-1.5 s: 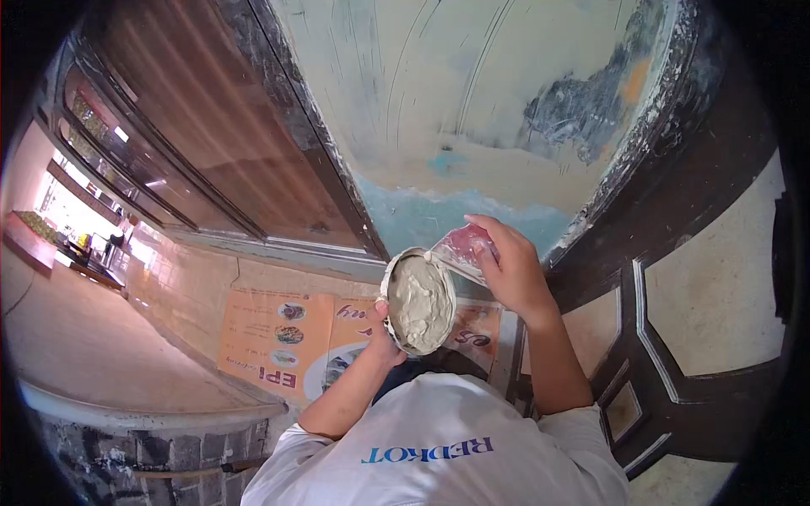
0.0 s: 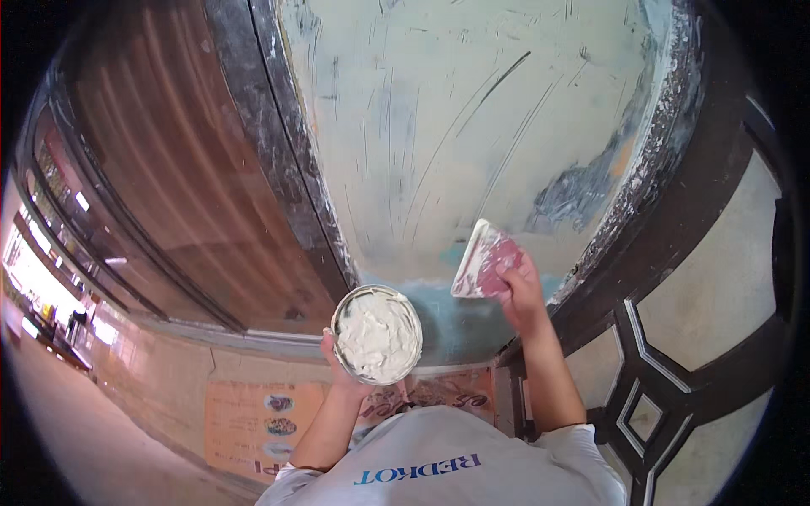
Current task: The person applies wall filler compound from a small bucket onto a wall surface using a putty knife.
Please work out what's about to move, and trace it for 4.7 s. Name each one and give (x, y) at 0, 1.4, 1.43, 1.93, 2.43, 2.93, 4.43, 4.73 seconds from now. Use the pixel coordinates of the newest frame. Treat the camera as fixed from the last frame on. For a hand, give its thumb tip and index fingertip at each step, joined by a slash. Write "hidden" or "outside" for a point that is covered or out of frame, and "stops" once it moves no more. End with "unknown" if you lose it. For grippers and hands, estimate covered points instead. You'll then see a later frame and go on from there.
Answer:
small round bucket of filler: (376, 334) (323, 313) (321, 314) (330, 320) (380, 340) (403, 377) (398, 391) (406, 391)
red putty scraper: (486, 262) (468, 278) (482, 268) (437, 241) (583, 134) (475, 315) (477, 274) (529, 183)
left hand: (321, 329)/(371, 305) (275, 298)/(324, 284) (274, 299)/(323, 285) (280, 310)/(330, 293) (327, 328)/(380, 312) (352, 374)/(394, 352) (346, 394)/(388, 365) (353, 396)/(395, 364)
right hand: (504, 260)/(504, 243) (470, 298)/(468, 282) (480, 291)/(479, 275) (436, 271)/(427, 254) (570, 179)/(563, 150) (471, 323)/(459, 309) (482, 290)/(469, 279) (551, 204)/(535, 187)

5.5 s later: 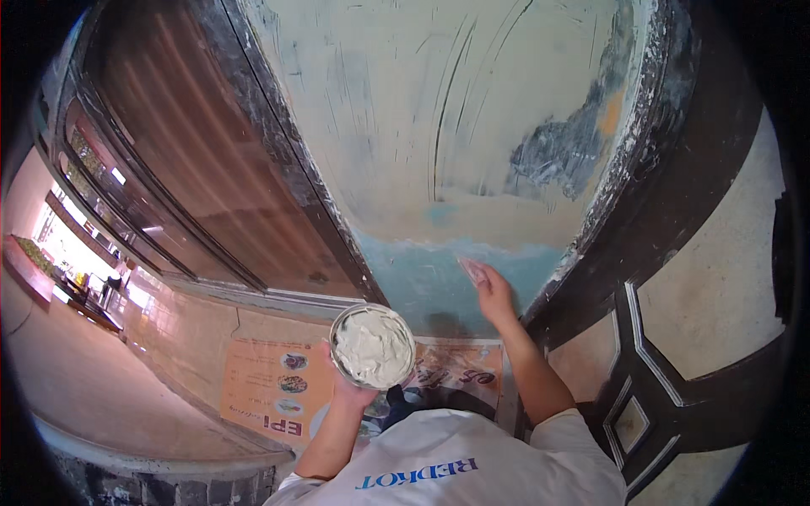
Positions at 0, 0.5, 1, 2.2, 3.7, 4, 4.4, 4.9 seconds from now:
small round bucket of filler: (372, 345) (420, 325) (423, 321) (410, 334) (352, 289) (354, 284) (344, 285) (331, 290)
red putty scraper: (475, 271) (496, 269) (494, 274) (467, 300) (505, 133) (476, 132) (446, 243) (423, 212)
left hand: (320, 341)/(367, 318) (362, 310)/(418, 292) (363, 305)/(421, 285) (383, 365)/(407, 296) (304, 275)/(353, 261) (308, 269)/(359, 256) (299, 271)/(348, 261) (289, 273)/(337, 265)
right hand: (478, 283)/(472, 266) (513, 280)/(516, 256) (510, 289)/(512, 269) (486, 299)/(482, 273) (494, 160)/(483, 139) (462, 162)/(456, 141) (448, 264)/(437, 248) (420, 238)/(410, 221)

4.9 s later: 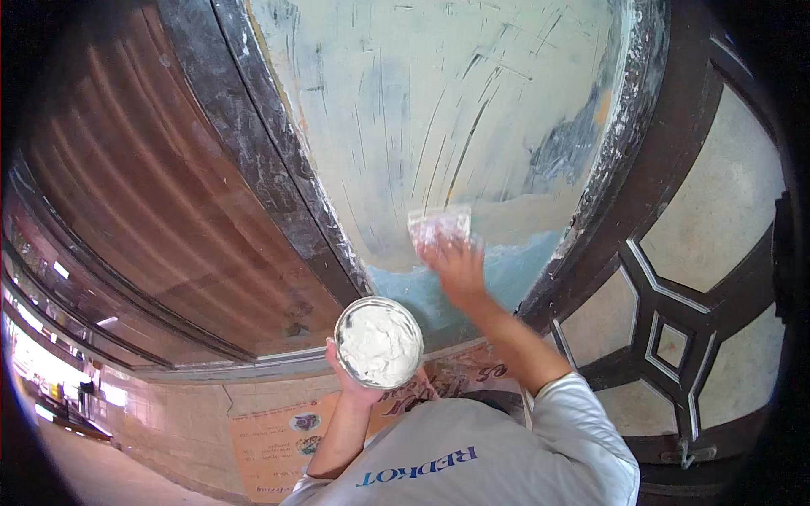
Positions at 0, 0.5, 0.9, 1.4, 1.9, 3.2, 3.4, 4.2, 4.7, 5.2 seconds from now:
small round bucket of filler: (378, 343) (365, 347) (367, 349) (371, 344) (394, 320) (466, 284) (456, 295) (391, 321) (356, 334) (353, 335)
red putty scraper: (439, 231) (541, 51) (436, 270) (449, 255) (448, 263) (517, 280) (510, 252) (473, 291) (497, 173) (479, 185)
left hand: (325, 340)/(371, 314) (310, 348)/(358, 317) (315, 348)/(362, 321) (316, 344)/(361, 316) (336, 317)/(384, 289) (427, 310)/(444, 258) (410, 317)/(436, 264) unknown
right hand: (442, 259)/(428, 244) (548, 110)/(538, 75) (439, 290)/(425, 277) (466, 262)/(461, 244) (471, 268)/(460, 260) (529, 261)/(518, 244) (525, 244)/(515, 223) (481, 289)/(486, 279) (506, 168)/(517, 165) (497, 170)/(510, 168)

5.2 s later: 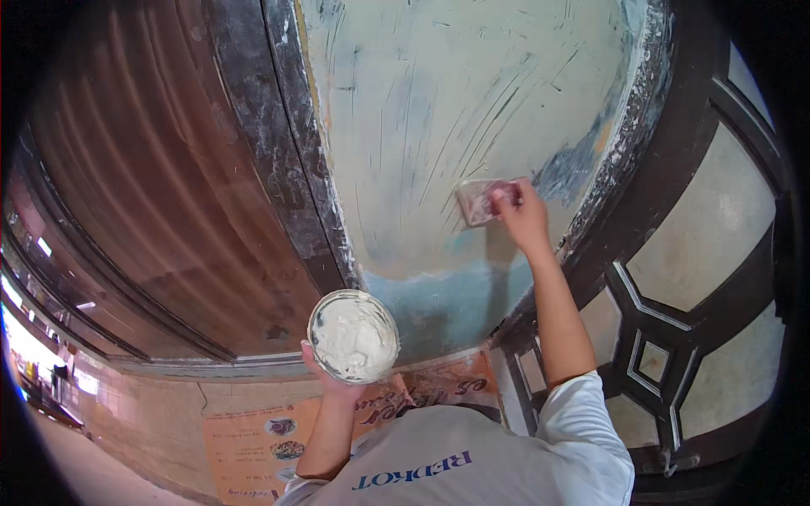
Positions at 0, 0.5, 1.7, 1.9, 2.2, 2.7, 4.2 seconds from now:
small round bucket of filler: (353, 336) (361, 337) (363, 345) (370, 345) (371, 344) (407, 334) (365, 340)
red putty scraper: (486, 200) (528, 159) (471, 172) (561, 84) (629, 89) (543, 118) (444, 267)
left hand: (299, 341)/(341, 305) (306, 341)/(347, 306) (308, 347)/(352, 313) (313, 349)/(358, 315) (315, 347)/(360, 313) (354, 335)/(398, 304) (309, 339)/(353, 310)
right hand: (505, 187)/(517, 186) (527, 160)/(539, 162) (501, 140)/(517, 133) (576, 80)/(588, 85) (645, 88)/(647, 93) (538, 150)/(536, 131) (445, 288)/(436, 273)

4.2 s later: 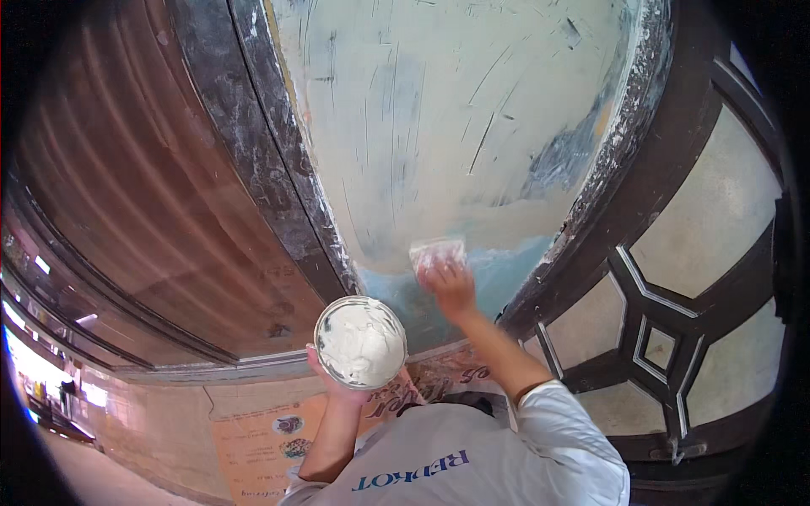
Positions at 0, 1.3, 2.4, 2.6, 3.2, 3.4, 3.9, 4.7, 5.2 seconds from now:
small round bucket of filler: (361, 343) (422, 339) (490, 340) (498, 346) (511, 352) (510, 349) (491, 341) (407, 346) (408, 347)
red putty scraper: (438, 259) (490, 252) (537, 293) (535, 300) (535, 318) (551, 300) (585, 176) (580, 83) (509, 210)
left hand: (303, 346)/(346, 313) (367, 347)/(408, 313) (472, 374)/(463, 315) (493, 379)/(475, 325) (499, 358)/(492, 333) (477, 352)/(495, 322) (448, 349)/(476, 311) (352, 359)/(389, 315) (358, 357)/(392, 319)
right hand: (440, 281)/(429, 267) (504, 252)/(498, 242) (551, 280)/(544, 264) (548, 289)/(540, 271) (543, 298)/(536, 288) (560, 288)/(555, 278) (601, 181)/(594, 168) (579, 104)/(571, 82) (503, 231)/(498, 216)

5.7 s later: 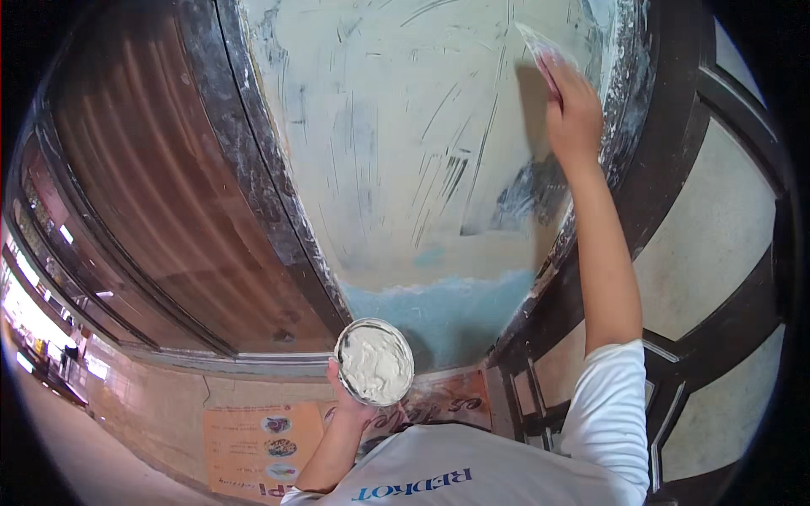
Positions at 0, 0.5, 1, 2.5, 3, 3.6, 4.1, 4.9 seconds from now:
small round bucket of filler: (375, 362) (348, 374) (344, 374) (347, 351) (390, 338) (408, 338) (436, 338) (405, 369)
red putty scraper: (547, 59) (452, 282) (452, 205) (425, 295) (439, 303) (475, 291) (503, 291) (489, 294)
left hand: (325, 359)/(367, 337) (302, 374)/(343, 350) (295, 373)/(337, 349) (295, 338)/(345, 321) (333, 326)/(387, 307) (354, 339)/(395, 310) (386, 335)/(426, 311) (364, 373)/(391, 358)
right hand: (552, 105)/(542, 73) (460, 291)/(450, 276) (448, 238)/(438, 216) (443, 299)/(439, 287) (457, 313)/(456, 302) (487, 301)/(483, 293) (512, 291)/(510, 289) (501, 290)/(499, 290)

